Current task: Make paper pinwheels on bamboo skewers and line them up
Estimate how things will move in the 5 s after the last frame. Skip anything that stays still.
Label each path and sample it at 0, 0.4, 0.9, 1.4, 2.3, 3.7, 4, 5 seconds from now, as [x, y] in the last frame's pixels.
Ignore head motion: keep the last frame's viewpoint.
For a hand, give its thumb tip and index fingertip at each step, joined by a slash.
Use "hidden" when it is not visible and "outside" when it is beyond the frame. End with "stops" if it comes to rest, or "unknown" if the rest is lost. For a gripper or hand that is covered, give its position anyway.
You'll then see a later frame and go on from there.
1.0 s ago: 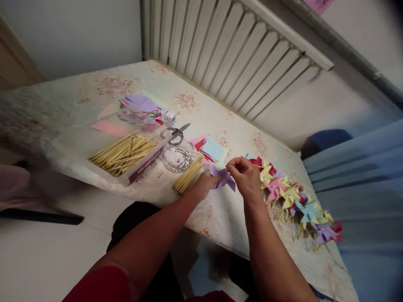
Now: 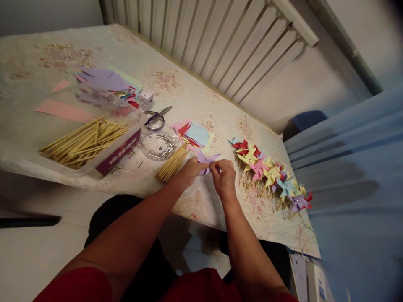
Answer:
left hand: [214, 165]/[214, 163] [212, 167]/[213, 165] [213, 167]/[214, 165] [214, 167]/[213, 164] [214, 167]/[213, 165] [208, 169]/[208, 170] stops

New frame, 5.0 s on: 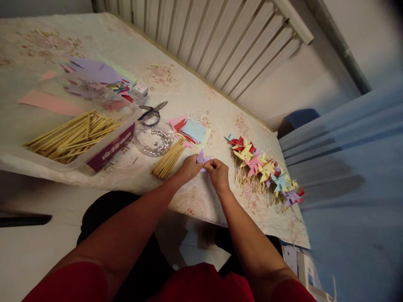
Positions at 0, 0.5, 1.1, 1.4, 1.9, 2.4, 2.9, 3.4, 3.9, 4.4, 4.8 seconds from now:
right hand: [206, 164]/[206, 168] [205, 164]/[206, 168] [205, 164]/[206, 167] [204, 164]/[206, 167] [205, 164]/[205, 167] [205, 162]/[212, 159] [206, 164]/[209, 165] stops

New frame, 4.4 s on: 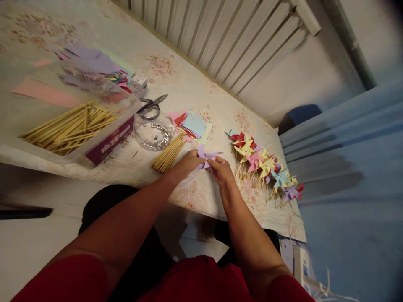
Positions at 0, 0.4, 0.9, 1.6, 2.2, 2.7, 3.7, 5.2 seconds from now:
purple paper pinwheel: [207, 158] [206, 158] [207, 162] [234, 187] [235, 190] [234, 188] stops
left hand: [209, 162]/[211, 158] [208, 162]/[209, 159] [209, 164]/[210, 161] [190, 171]/[193, 165] [182, 172]/[181, 162] [182, 171]/[181, 165] [180, 167]/[179, 163] [192, 180]/[191, 178]
right hand: [207, 160]/[209, 162] [207, 161]/[210, 162] [207, 164]/[211, 166] [235, 187]/[237, 189] [238, 189]/[238, 189] [238, 189]/[237, 190] [235, 187]/[234, 187] [235, 187]/[235, 188]

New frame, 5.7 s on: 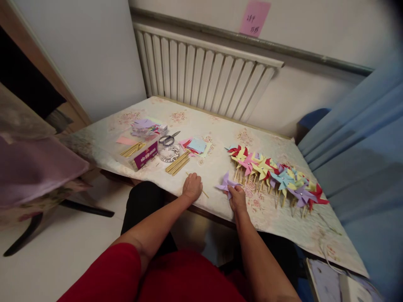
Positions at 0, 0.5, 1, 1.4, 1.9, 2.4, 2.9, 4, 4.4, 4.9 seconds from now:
bamboo skewer: [197, 185] [197, 186] [196, 187] [197, 186] [197, 184] [199, 192] [198, 194] stops
left hand: [200, 183]/[199, 183] [194, 181]/[198, 178] [196, 180]/[192, 178] [194, 180]/[197, 179] [205, 176]/[203, 178] [209, 176]/[207, 174] [210, 174]/[207, 176] [213, 174]/[208, 178] [212, 176]/[209, 178] [212, 179]/[211, 178]

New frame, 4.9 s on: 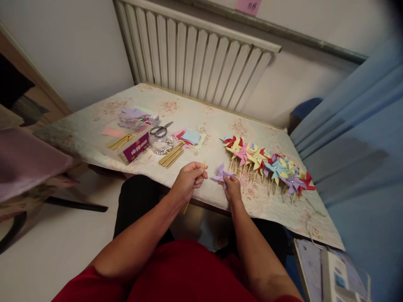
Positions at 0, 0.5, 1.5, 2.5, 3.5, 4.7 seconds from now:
purple paper pinwheel: [221, 176] [221, 176] [221, 176] [221, 176] [222, 176] [210, 188]
right hand: [223, 176]/[226, 178] [223, 176]/[226, 179] [223, 176]/[226, 179] [223, 176]/[226, 179] [223, 175]/[227, 179] [213, 186]/[213, 187]

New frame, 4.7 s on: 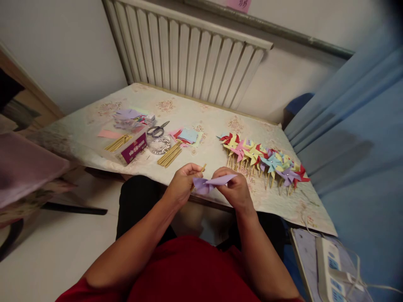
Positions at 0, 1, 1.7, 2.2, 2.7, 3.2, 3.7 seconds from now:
purple paper pinwheel: [209, 184] [205, 182] [206, 182] [208, 183] [212, 186] stops
bamboo skewer: [195, 185] [195, 190] [196, 190] [197, 191] [197, 194] [201, 194] [196, 193]
left hand: [206, 174]/[201, 172] [206, 178]/[204, 176] [208, 179]/[204, 177] [210, 179]/[205, 178] [211, 181]/[210, 186] [215, 183]/[211, 183] [211, 177]/[206, 178]

